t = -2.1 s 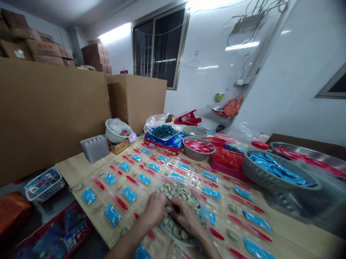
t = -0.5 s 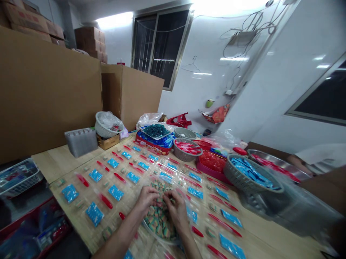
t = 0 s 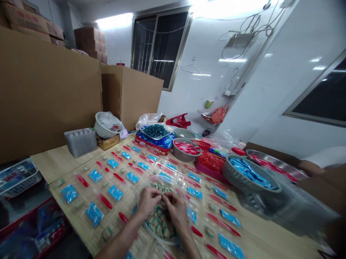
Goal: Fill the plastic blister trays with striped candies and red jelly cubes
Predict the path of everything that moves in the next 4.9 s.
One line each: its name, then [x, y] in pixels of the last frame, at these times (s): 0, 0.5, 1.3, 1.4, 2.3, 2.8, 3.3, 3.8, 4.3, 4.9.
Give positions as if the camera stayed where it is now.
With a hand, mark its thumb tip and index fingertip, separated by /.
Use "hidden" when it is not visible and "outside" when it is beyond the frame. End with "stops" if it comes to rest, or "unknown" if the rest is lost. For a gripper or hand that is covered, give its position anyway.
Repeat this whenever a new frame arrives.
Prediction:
left hand: [162, 196]/[164, 197] [159, 192]/[159, 192] [163, 198]/[163, 193] [162, 198]/[163, 193] [160, 193]/[160, 189] [162, 197]/[162, 191] [160, 198]/[164, 188] [163, 195]/[163, 188] [166, 195]/[162, 193] [165, 198]/[163, 193]
right hand: [163, 195]/[162, 196] [166, 195]/[165, 195] [163, 195]/[162, 194] [163, 195]/[162, 192] [163, 196]/[162, 195] [162, 196]/[162, 191] [163, 194]/[160, 189] [163, 195]/[158, 187] [164, 194]/[163, 192] [167, 197]/[167, 193]

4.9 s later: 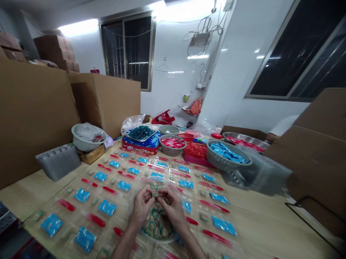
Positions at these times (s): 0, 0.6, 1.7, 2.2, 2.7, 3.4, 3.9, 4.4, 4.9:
clear round bowl of striped candies: [158, 214] [158, 214] [158, 214] [158, 214] [158, 214] [158, 214] [158, 214] [154, 208] [146, 202]
green and tan striped candy: [155, 194] hidden [152, 192] [156, 195] [200, 175] [224, 246] outside outside outside
left hand: [156, 199]/[154, 195] [152, 194]/[149, 193] [154, 195]/[151, 193] [158, 196]/[153, 197] [157, 196]/[153, 195] [155, 195]/[151, 194] [151, 191]/[148, 190] [134, 198]/[132, 199] [126, 197]/[123, 197]
right hand: [158, 197]/[158, 194] [160, 192]/[160, 195] [155, 196]/[154, 195] [157, 196]/[157, 194] [201, 177]/[202, 179] [227, 246]/[229, 248] outside outside outside

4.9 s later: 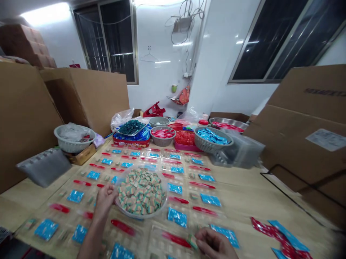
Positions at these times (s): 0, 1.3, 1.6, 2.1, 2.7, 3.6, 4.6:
clear round bowl of striped candies: [141, 192] hidden [98, 200] [101, 197] [98, 199] stops
green and tan striped candy: [194, 243] [161, 182] [160, 185] hidden hidden hidden hidden
right hand: [195, 238]/[198, 244] [165, 185]/[162, 187] [164, 182]/[163, 185] [133, 186]/[131, 188] [108, 196]/[105, 201] [103, 196]/[98, 199] [104, 196]/[100, 197]

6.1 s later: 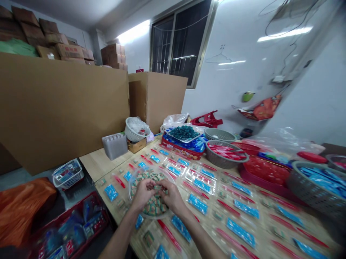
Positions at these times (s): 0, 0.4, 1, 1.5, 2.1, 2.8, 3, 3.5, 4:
green and tan striped candy: hidden hidden hidden hidden [159, 189] [184, 187] [182, 192] hidden hidden
left hand: [156, 191]/[156, 186] [154, 195]/[158, 192] [157, 189]/[157, 188] [157, 192]/[158, 190] [160, 195]/[161, 195] [155, 190]/[153, 189] [155, 190]/[153, 190] [155, 190]/[153, 190] [151, 187]/[150, 188]
right hand: [161, 191]/[155, 185] [164, 195]/[156, 190] [163, 193]/[159, 192] [163, 193]/[157, 191] [164, 195]/[160, 195] [186, 188]/[186, 188] [185, 192]/[183, 192] stops

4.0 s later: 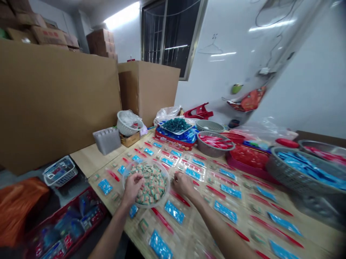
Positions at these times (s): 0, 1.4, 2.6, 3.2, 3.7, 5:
right hand: [177, 179]/[176, 180] [155, 181]/[154, 179] [153, 178]/[152, 177] [152, 180]/[149, 176] [149, 181]/[142, 173] [154, 179]/[148, 176]

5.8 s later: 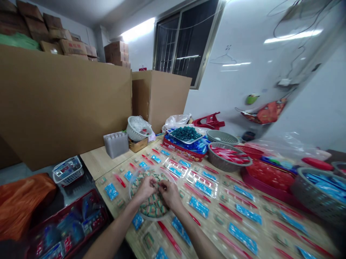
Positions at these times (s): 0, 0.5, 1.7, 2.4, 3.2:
green and tan striped candy: hidden hidden [160, 183] [166, 196] [212, 217]
left hand: [154, 191]/[156, 183] [155, 189]/[157, 181] [159, 183]/[158, 181] [170, 200]/[169, 198] [159, 203]/[157, 199]
right hand: [162, 188]/[157, 186] [162, 189]/[156, 185] [162, 186]/[157, 183] [169, 201]/[166, 198] [217, 221]/[217, 221]

